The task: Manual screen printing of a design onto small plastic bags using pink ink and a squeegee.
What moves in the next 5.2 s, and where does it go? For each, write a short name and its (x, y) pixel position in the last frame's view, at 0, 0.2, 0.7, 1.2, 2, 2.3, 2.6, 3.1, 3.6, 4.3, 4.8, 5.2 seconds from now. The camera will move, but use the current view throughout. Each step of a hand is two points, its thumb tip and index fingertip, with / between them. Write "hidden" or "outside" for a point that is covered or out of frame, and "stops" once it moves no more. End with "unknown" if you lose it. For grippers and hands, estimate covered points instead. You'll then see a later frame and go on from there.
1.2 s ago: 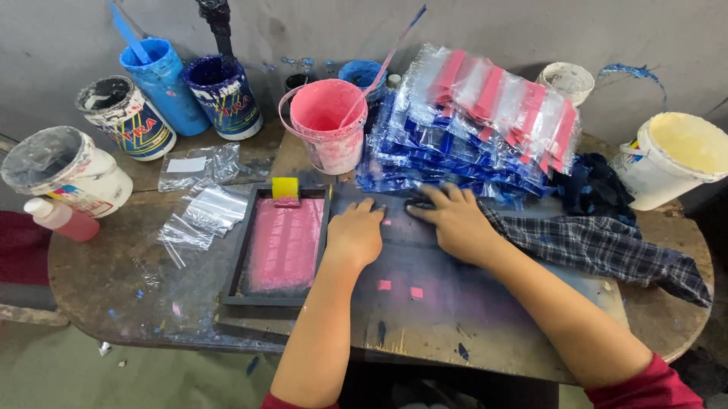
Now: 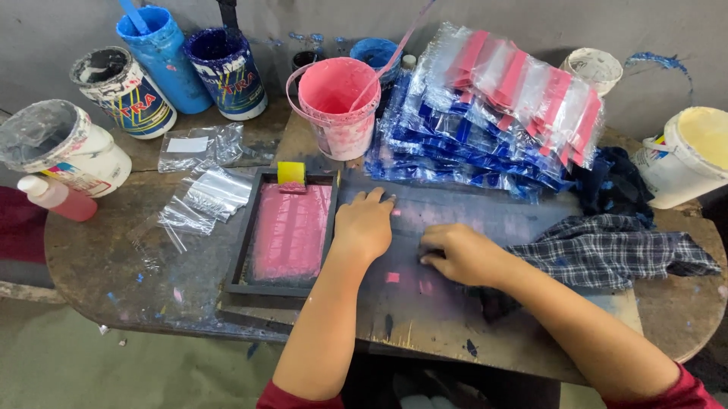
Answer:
dark plaid cloth rag: (594, 252) (595, 253) (595, 256) (590, 258) (591, 257) (595, 261) (594, 260) (594, 260) (588, 261) (575, 266) stops
right hand: (428, 261)/(419, 256) (425, 298)/(411, 297) (432, 315)/(430, 308) (433, 312)/(433, 303) (433, 266)/(423, 260) (425, 311)/(423, 311) (437, 257)/(429, 254) (431, 273)/(428, 270) (421, 284)/(415, 280) (404, 266)/(402, 273) (401, 260)/(399, 265) (406, 246)/(402, 250)

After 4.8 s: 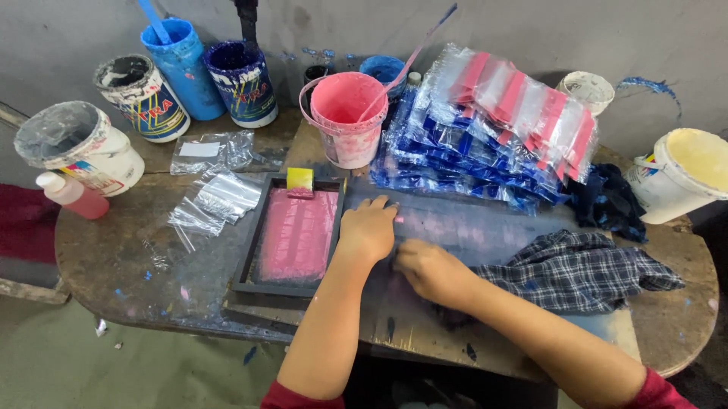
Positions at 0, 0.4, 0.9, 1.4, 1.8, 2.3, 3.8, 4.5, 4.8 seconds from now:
dark plaid cloth rag: (569, 273) (568, 274) (571, 273) (569, 272) (569, 277) (568, 275) (557, 266) stops
right hand: (401, 266)/(399, 271) (406, 253)/(402, 257) (411, 256)/(404, 254) (418, 263)/(404, 261) (407, 301)/(403, 304) (420, 307)/(415, 309) (419, 239)/(403, 244) (416, 201)/(409, 204) (423, 232)/(408, 233)

